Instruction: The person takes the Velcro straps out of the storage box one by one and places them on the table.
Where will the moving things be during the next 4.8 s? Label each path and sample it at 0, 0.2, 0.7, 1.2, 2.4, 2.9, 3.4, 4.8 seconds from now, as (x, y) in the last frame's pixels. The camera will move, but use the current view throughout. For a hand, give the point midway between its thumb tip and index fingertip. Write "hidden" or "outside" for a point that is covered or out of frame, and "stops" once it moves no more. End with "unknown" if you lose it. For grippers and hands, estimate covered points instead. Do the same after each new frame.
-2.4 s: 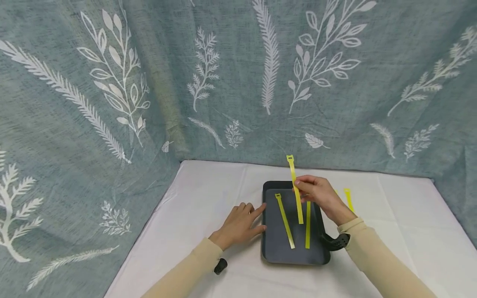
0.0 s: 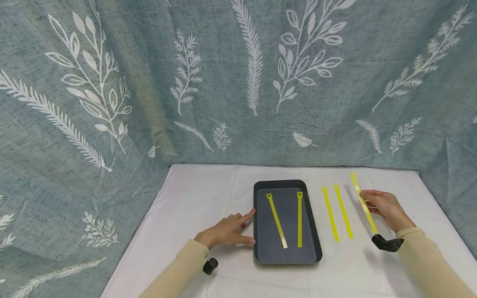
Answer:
yellow Velcro strap: (364, 204) (360, 206) (357, 208) stops
right hand: (347, 191) (345, 196) (343, 200) (343, 200) (353, 169) (330, 141) (293, 139) (259, 191)

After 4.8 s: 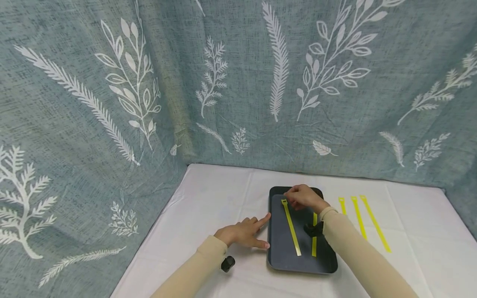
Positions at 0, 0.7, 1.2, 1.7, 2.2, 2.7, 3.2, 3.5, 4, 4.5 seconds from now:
yellow Velcro strap: (291, 227) (291, 227) (290, 225) (290, 214) (294, 204) (298, 191) (314, 177) (328, 172) (338, 162) (354, 153)
right hand: (275, 194) (276, 219) (278, 217) (278, 204) (280, 193) (284, 179) (298, 166) (311, 160) (324, 151) (341, 142)

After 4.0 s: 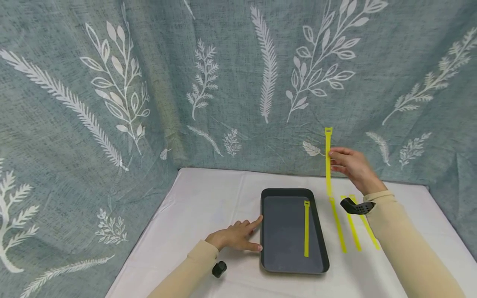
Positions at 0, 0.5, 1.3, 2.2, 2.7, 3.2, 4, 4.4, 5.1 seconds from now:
yellow Velcro strap: (328, 162) (343, 153) (385, 159) (385, 197) (381, 206) (378, 214) (378, 217) stops
right hand: (314, 151) (330, 143) (367, 147) (369, 186) unknown

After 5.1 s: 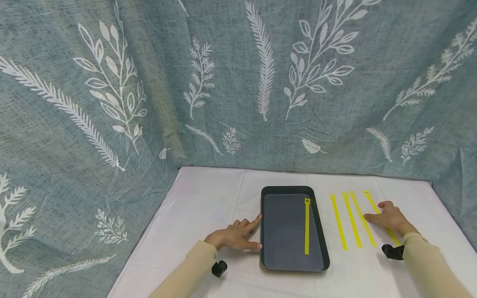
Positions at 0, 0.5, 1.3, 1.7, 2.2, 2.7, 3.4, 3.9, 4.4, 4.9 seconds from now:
right hand: (359, 209) (361, 211) (365, 211) (364, 212) (364, 214) (361, 202) (319, 175) (305, 193) (300, 215) (296, 215)

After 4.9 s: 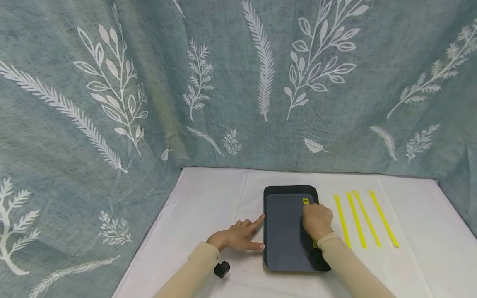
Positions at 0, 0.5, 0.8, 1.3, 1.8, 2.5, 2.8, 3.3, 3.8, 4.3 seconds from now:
yellow Velcro strap: (311, 223) (304, 224) (301, 225) (296, 227) (289, 216) (292, 200) (294, 193) (307, 180) (324, 169) (338, 171)
right hand: (299, 215) (291, 215) (289, 214) (283, 220) (277, 205) (283, 190) (284, 183) (295, 170) (310, 159) (324, 160)

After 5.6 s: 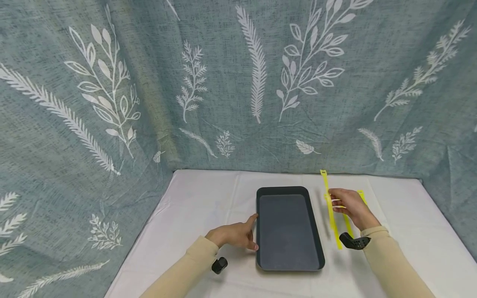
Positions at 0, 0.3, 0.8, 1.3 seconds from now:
yellow Velcro strap: (329, 201) (326, 211) (322, 219) (321, 220)
right hand: (314, 191) (310, 201) (308, 212) (311, 215)

